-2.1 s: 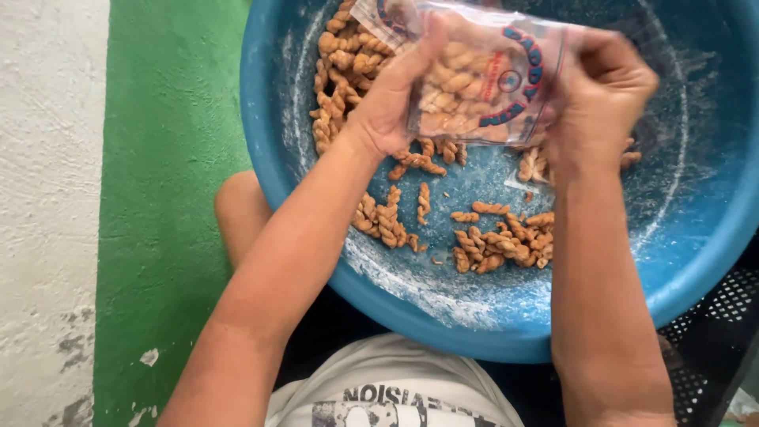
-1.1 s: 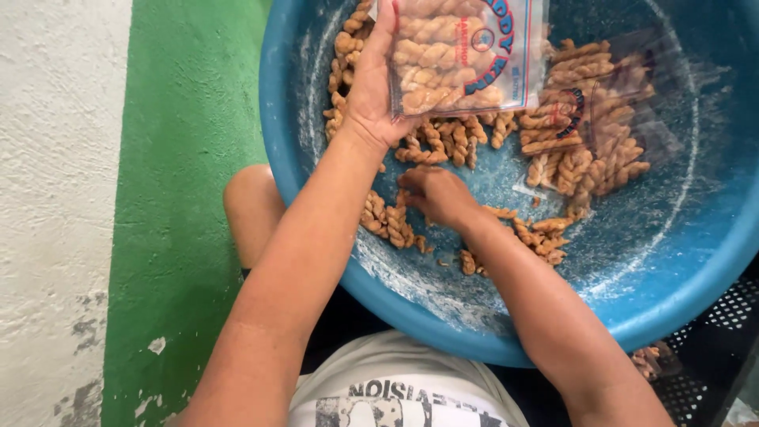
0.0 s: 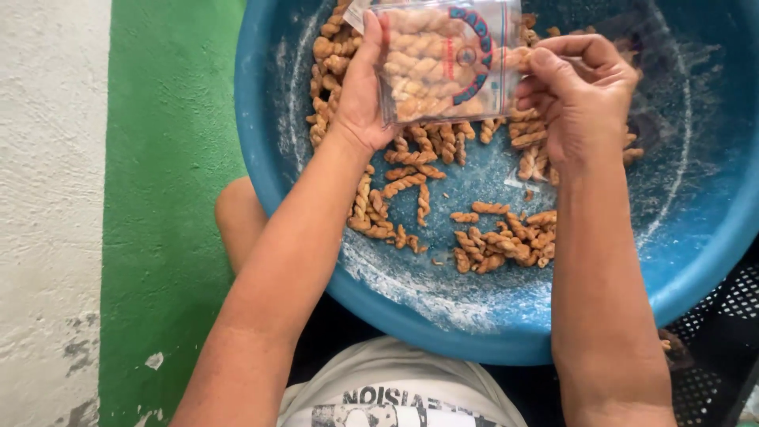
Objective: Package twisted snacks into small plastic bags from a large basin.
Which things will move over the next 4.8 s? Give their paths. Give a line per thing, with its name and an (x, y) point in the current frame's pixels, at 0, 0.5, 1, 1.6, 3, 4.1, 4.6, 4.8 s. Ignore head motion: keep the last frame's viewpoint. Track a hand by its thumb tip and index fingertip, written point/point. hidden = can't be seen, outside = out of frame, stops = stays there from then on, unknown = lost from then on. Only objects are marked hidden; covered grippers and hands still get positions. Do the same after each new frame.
clear printed plastic snack bag: (449, 62) (463, 81) (472, 86) (481, 79) (582, 187) (550, 182) stops
clear printed plastic snack bag: (358, 12) (358, 12) (358, 12) (358, 12) (358, 12) (492, 78) (571, 50) (519, 65)
left hand: (370, 15)/(433, 23) (392, 26)/(461, 33) (410, 33)/(476, 56) (445, 62)/(475, 42) (454, 85)/(459, 81) (489, 81)/(514, 45) (503, 57)/(487, 61) (489, 74)/(463, 86)
right hand: (536, 50)/(549, 54) (507, 92)/(518, 77) (489, 91)/(503, 68) (603, 26)/(530, 36) (611, 141)/(615, 131) (477, 108)/(480, 96) (569, 56)/(587, 42) (544, 74)/(583, 40)

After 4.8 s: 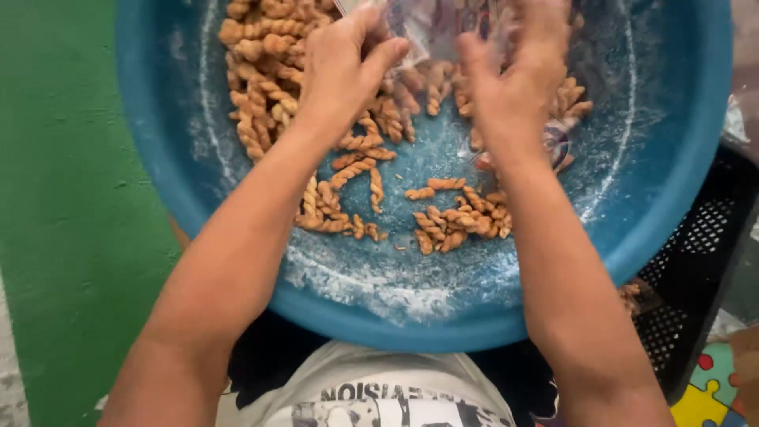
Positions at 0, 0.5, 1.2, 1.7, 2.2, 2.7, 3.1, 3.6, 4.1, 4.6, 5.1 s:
clear printed plastic snack bag: (445, 30) (443, 66) (456, 43) (436, 67) (406, 58) (379, 49) (381, 40) (408, 70) (459, 1) (455, 8) outside
twisted brown snack: hidden hidden hidden hidden (351, 122) (351, 139) (382, 75) (384, 56) (386, 38) (379, 42) outside
left hand: (408, 46)/(382, 63) (425, 69)/(414, 48) (402, 35)/(395, 57) (414, 40)/(406, 69) unknown
right hand: (465, 39)/outside (438, 60)/(437, 68) (496, 14)/outside (434, 50)/(444, 65) (371, 149)/(354, 116) (361, 140)/(364, 133) (386, 77)/(393, 67) (382, 105)/(381, 84) (409, 64)/(421, 57) (405, 76)/(421, 62) (431, 81)/(428, 67)

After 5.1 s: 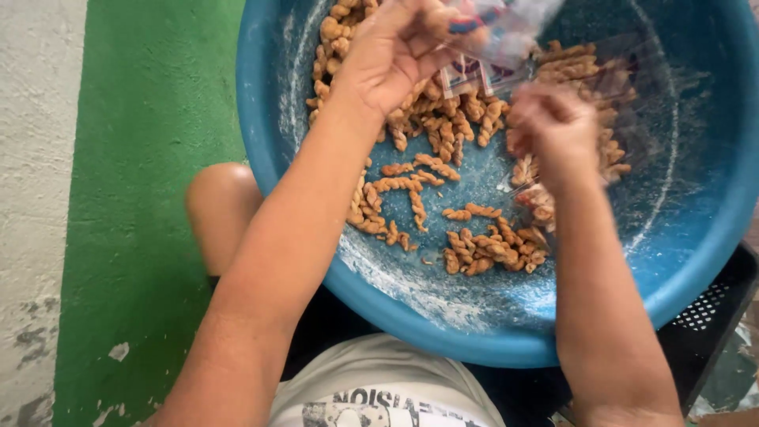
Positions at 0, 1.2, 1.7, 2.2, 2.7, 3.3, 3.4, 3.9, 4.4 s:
clear printed plastic snack bag: (498, 24) (553, 52) (534, 67) (482, 16) (443, 4) outside outside outside outside
twisted brown snack: (453, 24) (488, 68) (475, 100) (440, 39) (414, 16) (411, 10) (413, 8) (415, 6) (422, 19)
twisted brown snack: hidden (523, 28) (483, 60) (444, 9) hidden hidden hidden hidden hidden
twisted brown snack: (436, 166) hidden hidden (445, 149) (499, 80) hidden hidden hidden hidden
twisted brown snack: hidden hidden hidden hidden hidden hidden hidden (418, 114) (450, 81)
left hand: outside/(426, 4) (489, 39)/(484, 27) (505, 59)/(511, 48) outside outside outside outside outside outside
right hand: (509, 113)/(510, 101) (536, 86)/(542, 69) (518, 107)/(527, 83) (424, 173)/(431, 146) (505, 101)/(509, 99) (402, 109)/(409, 106) (412, 109)/(417, 105) (402, 110)/(405, 126) (472, 84)/(475, 90)

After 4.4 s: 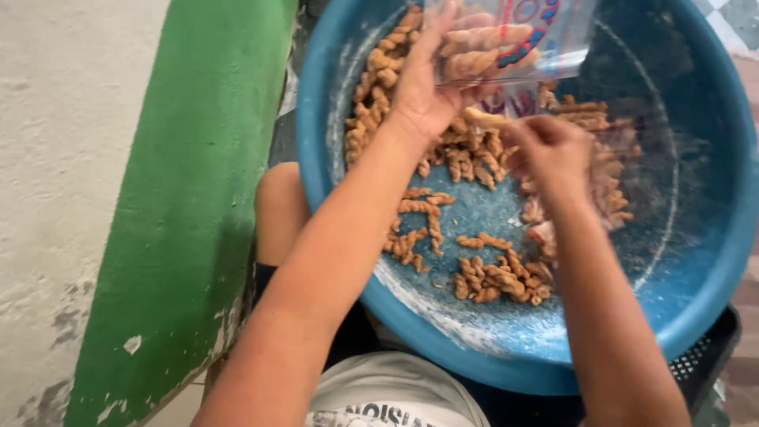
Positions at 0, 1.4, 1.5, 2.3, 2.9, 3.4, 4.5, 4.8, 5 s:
clear printed plastic snack bag: (512, 38) (476, 32) (473, 30) (510, 28) (567, 80) (569, 96) (532, 66) (537, 62) (531, 68)
twisted brown snack: hidden hidden (450, 112) (518, 86) (645, 71) (592, 76) hidden hidden hidden
twisted brown snack: hidden (416, 205) (416, 205) (416, 205) (416, 205) (416, 205) (409, 204) (540, 121) (615, 97)
left hand: (448, 10)/(484, 23) (430, 3)/(448, 18) (423, 0)/(445, 9) outside/(490, 8) (519, 54)/(537, 71) (512, 53)/(548, 81) (491, 34)/(513, 41) (460, 11)/(513, 27) (461, 17)/(504, 31)
right hand: (507, 124)/(508, 129) (452, 143)/(454, 137) (438, 120)/(447, 111) (537, 98)/(549, 99) (680, 94)/(686, 95) (643, 104)/(660, 106) (413, 210)/(413, 196) (519, 139)/(521, 134) (599, 106)/(602, 116)

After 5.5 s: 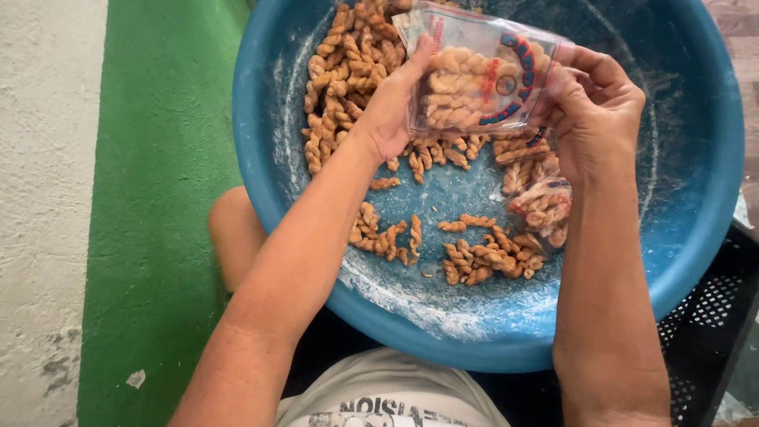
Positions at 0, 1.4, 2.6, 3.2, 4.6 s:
clear printed plastic snack bag: (486, 74) (493, 93) (487, 109) (498, 102) (493, 106)
left hand: (430, 42)/(465, 63) (456, 62)/(480, 83) (417, 44)/(460, 78) (444, 56)/(479, 72) (473, 90)/(482, 87)
right hand: (550, 71)/(556, 57) (542, 75)/(554, 74) (529, 72)/(534, 73) (533, 81)/(556, 80) (522, 72)/(527, 88)

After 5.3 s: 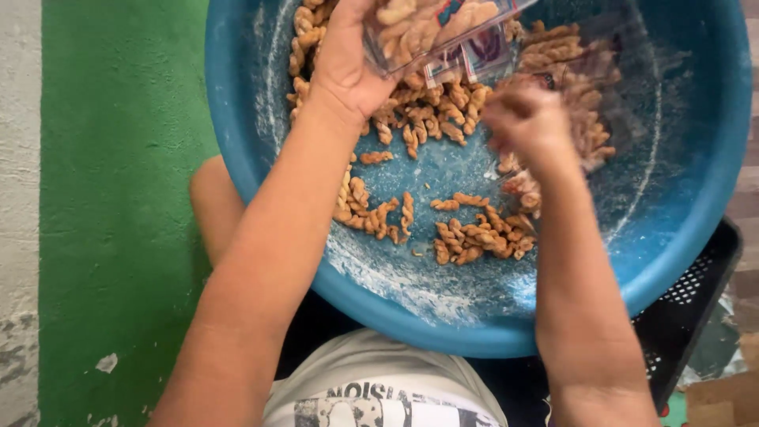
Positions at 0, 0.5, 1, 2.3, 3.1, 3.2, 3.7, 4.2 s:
clear printed plastic snack bag: (445, 26) (455, 19) outside (482, 66) (465, 82) (478, 76) (474, 57) (520, 65)
twisted brown snack: (384, 211) (384, 211) (492, 58) hidden hidden hidden hidden hidden
left hand: outside outside outside (466, 42)/(468, 29) (450, 42)/(457, 51) (468, 50)/(472, 46) (463, 42)/(454, 22) (499, 51)/(507, 27)
right hand: (492, 117)/(490, 106) (396, 202)/(393, 188) (504, 80)/(519, 75) (492, 97)/(520, 95) (470, 94)/(491, 115) (488, 84)/(516, 104) (573, 42)/(534, 45) (578, 47)/(578, 65)

